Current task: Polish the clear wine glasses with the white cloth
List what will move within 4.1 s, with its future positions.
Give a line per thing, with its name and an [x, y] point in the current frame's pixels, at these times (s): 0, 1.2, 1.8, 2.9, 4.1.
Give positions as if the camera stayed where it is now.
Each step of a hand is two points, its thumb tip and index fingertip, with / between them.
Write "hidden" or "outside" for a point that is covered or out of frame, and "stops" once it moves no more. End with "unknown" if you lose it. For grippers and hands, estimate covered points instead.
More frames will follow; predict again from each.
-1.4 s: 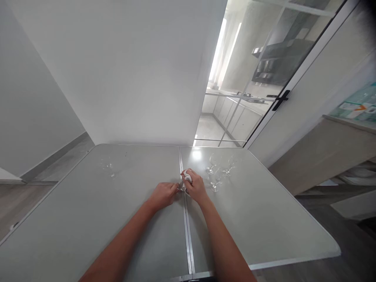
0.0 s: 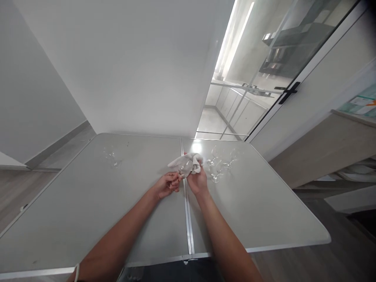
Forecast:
white cloth: [194, 163] [177, 178] [170, 183] [171, 182] [182, 172]
clear wine glass: [185, 168] [171, 164] [168, 166] stops
left hand: [179, 174]/[179, 180] [173, 166]/[168, 167] [163, 162]/[167, 158] [160, 161]/[167, 158] [162, 163]/[160, 154]
right hand: [197, 160]/[190, 157] [177, 171]/[176, 171] [170, 180]/[169, 182] [173, 174]/[172, 179] [179, 168]/[182, 168]

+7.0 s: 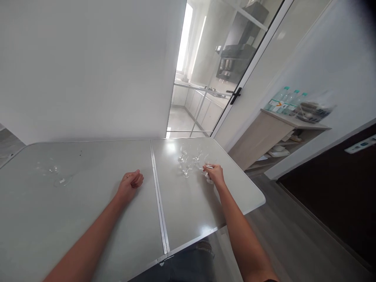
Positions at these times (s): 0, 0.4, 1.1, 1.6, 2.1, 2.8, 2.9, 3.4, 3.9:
white cloth: [209, 175] [207, 175] [207, 202] [181, 218] [160, 181] [145, 180] [147, 173] [148, 177] [144, 179]
clear wine glass: [54, 173] [54, 173] [54, 173] [50, 176] [111, 172] [137, 183] stops
left hand: [139, 170]/[130, 182] [141, 171]/[131, 182] [110, 172]/[112, 176] [73, 171]/[32, 173] [122, 176]/[113, 166] [139, 190]/[139, 176] stops
right hand: [204, 166]/[204, 170] [201, 167]/[202, 170] [215, 191]/[209, 190] [187, 202]/[177, 204] [164, 176]/[165, 170] [145, 186]/[144, 165] [143, 196]/[138, 173] [141, 188]/[139, 168] [144, 181]/[138, 169]

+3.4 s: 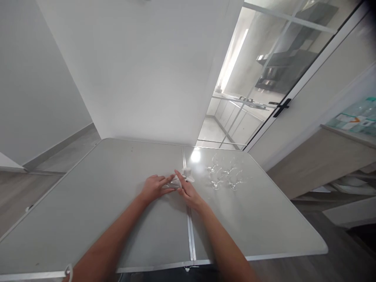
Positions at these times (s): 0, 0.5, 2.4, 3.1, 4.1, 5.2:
clear wine glass: [173, 182] [172, 182] [176, 181] [177, 175] [181, 180] [180, 181]
left hand: [173, 188]/[174, 177] [174, 189]/[173, 177] [174, 189]/[174, 175] [171, 177]/[174, 169] [177, 189]/[175, 193] [173, 188]/[172, 191]
right hand: [179, 186]/[176, 168] [181, 181]/[175, 169] [189, 171]/[182, 167] [192, 171]/[184, 170] [178, 184]/[183, 173] unknown

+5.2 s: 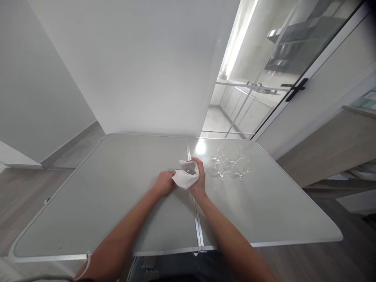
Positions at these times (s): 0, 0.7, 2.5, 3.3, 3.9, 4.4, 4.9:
white cloth: hidden [190, 177] [179, 183] [176, 182] [180, 177] [175, 180] [175, 181]
clear wine glass: [185, 172] [186, 175] [174, 168] stops
left hand: [178, 180]/[178, 182] [182, 184]/[177, 184] [173, 168]/[178, 163] [172, 167]/[175, 163] [175, 168]/[178, 163] [171, 167]/[174, 162] [172, 167]/[174, 163]

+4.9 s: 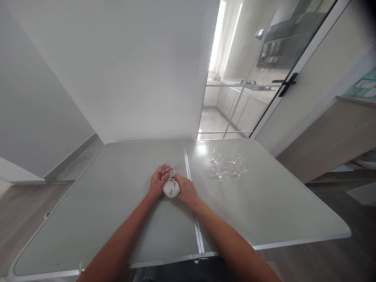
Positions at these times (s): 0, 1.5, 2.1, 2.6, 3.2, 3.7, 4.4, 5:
white cloth: [172, 186] [172, 188] [175, 185] [177, 178] [181, 178] [183, 177] [180, 177] [185, 179]
clear wine glass: [167, 172] [164, 170] [164, 173] [158, 173] [166, 179] [166, 178] [165, 175] [166, 174]
left hand: [168, 173]/[170, 168] [159, 169]/[167, 165] [172, 177]/[166, 166] [169, 175]/[163, 169] [174, 178]/[170, 175] stops
right hand: [174, 189]/[176, 184] [174, 181]/[174, 177] [178, 175]/[178, 175] [180, 173]/[177, 169] [178, 177]/[178, 172] [180, 177]/[179, 172] [181, 174]/[179, 173] [186, 175]/[185, 167]

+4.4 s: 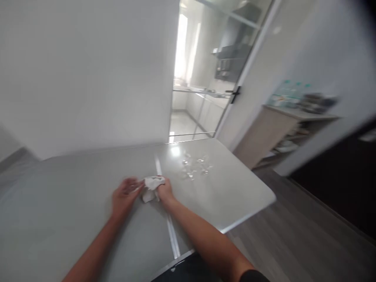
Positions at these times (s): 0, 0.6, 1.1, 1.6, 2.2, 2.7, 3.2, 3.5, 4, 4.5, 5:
white cloth: [152, 186] [159, 188] [157, 197] [151, 198] [206, 194] [213, 192] [219, 206] [168, 222] [128, 191] [105, 210] [98, 200]
clear wine glass: [134, 187] [136, 187] [137, 186] [141, 185] [203, 179] [209, 179] [208, 183] stops
right hand: [153, 183]/[150, 182] [158, 183]/[156, 174] [158, 188]/[153, 187] [146, 194]/[145, 196] [199, 184]/[198, 182] [208, 182]/[208, 183] [211, 191]/[213, 195] [167, 196]/[169, 204] [130, 185]/[132, 182] [148, 203]/[142, 201] [218, 201]/[219, 197]

